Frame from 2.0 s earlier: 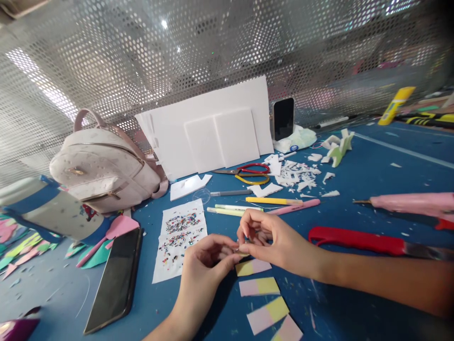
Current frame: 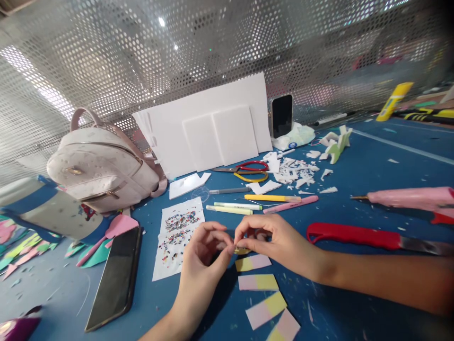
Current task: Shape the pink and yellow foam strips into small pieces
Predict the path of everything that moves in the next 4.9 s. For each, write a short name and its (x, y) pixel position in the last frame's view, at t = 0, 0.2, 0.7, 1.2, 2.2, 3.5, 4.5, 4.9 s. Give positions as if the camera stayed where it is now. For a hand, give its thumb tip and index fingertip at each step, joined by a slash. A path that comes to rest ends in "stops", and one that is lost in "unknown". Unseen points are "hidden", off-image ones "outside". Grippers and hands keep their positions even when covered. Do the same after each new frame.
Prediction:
small pink and yellow foam piece: (240, 250) (241, 250) (241, 255) (244, 261) (246, 267) (241, 251) stops
left hand: (236, 242)/(227, 233) (237, 241)/(223, 228) (243, 253)/(227, 228) (246, 257)/(229, 224) (250, 262)/(229, 225) (240, 259)/(230, 232) (233, 257)/(231, 231) (232, 257)/(229, 230)
right hand: (235, 242)/(236, 246) (236, 241)/(236, 246) (236, 246)/(235, 253) (238, 256)/(236, 256) (240, 267)/(237, 262) (239, 258)/(242, 258) stops

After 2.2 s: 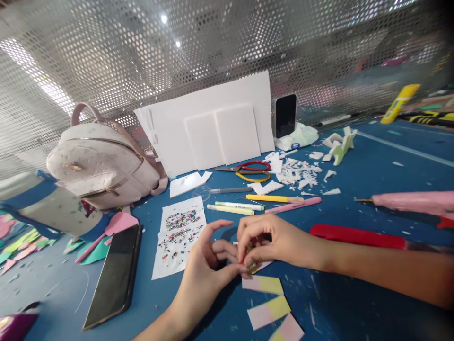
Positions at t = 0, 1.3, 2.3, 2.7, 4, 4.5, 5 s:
small pink and yellow foam piece: (248, 268) (243, 251) stops
left hand: (253, 263)/(231, 225) (242, 259)/(232, 232) (234, 257)/(233, 231) (233, 258)/(231, 230) (236, 257)/(227, 231) (235, 260)/(228, 238) (239, 254)/(226, 231)
right hand: (241, 268)/(239, 263) (241, 259)/(244, 259) (243, 258)/(245, 259) (242, 259)/(244, 257) (242, 255)/(241, 252) (247, 262)/(241, 255) (245, 255)/(244, 255)

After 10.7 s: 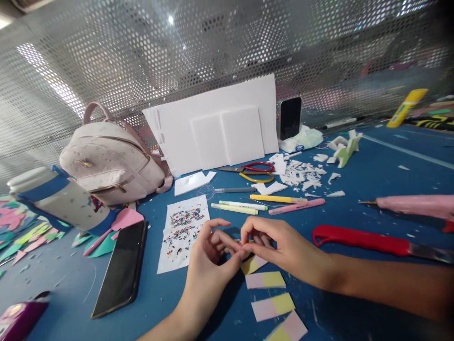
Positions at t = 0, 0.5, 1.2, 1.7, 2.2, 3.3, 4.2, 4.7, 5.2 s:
left hand: (248, 248)/(230, 225) (244, 244)/(228, 224) (242, 242)/(227, 226) (240, 243)/(224, 225) (238, 249)/(229, 231) (236, 246)/(239, 250) (247, 246)/(238, 244) (247, 251)/(245, 251) (250, 250)/(247, 252)
right hand: (244, 245)/(246, 246) (241, 243)/(244, 245) (241, 245)/(242, 245) (243, 242)/(235, 244) (244, 247)/(236, 237) (242, 245)/(242, 247) (245, 243)/(244, 248) (243, 245)/(243, 253) (246, 242)/(240, 253)

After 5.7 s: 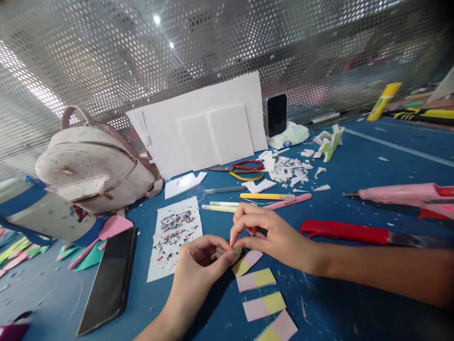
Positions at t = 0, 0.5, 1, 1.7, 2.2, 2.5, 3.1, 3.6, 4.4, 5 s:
left hand: (237, 250)/(234, 252) (234, 247)/(231, 250) (232, 246)/(228, 245) (232, 248)/(227, 239) (230, 245)/(231, 248) (230, 243)/(231, 250) (230, 243)/(230, 250) (232, 246)/(232, 255) stops
right hand: (232, 242)/(231, 246) (231, 246)/(232, 246) (231, 247)/(233, 247) (231, 242)/(234, 244) (232, 243)/(236, 246) (234, 243)/(236, 244) (235, 236)/(233, 239) (321, 255)/(310, 256) (234, 259)/(234, 252) (228, 260)/(233, 247)

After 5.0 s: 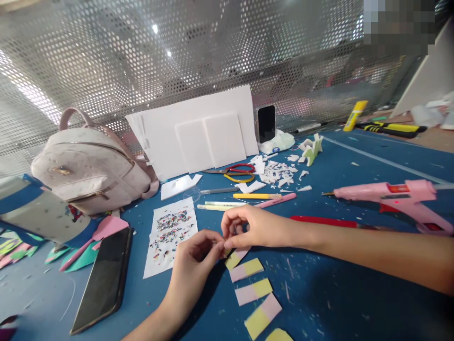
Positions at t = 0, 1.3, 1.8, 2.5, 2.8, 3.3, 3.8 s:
left hand: (227, 241)/(228, 247) (225, 242)/(226, 247) (224, 240)/(224, 245) (227, 242)/(226, 246) (227, 245)/(227, 250) (227, 239)/(216, 236) (226, 238)/(206, 230)
right hand: (222, 250)/(227, 239) (230, 240)/(225, 239) (230, 242)/(229, 229) (233, 245)/(229, 232) (234, 249)/(230, 234) (230, 246)/(227, 232) (222, 258)/(224, 241)

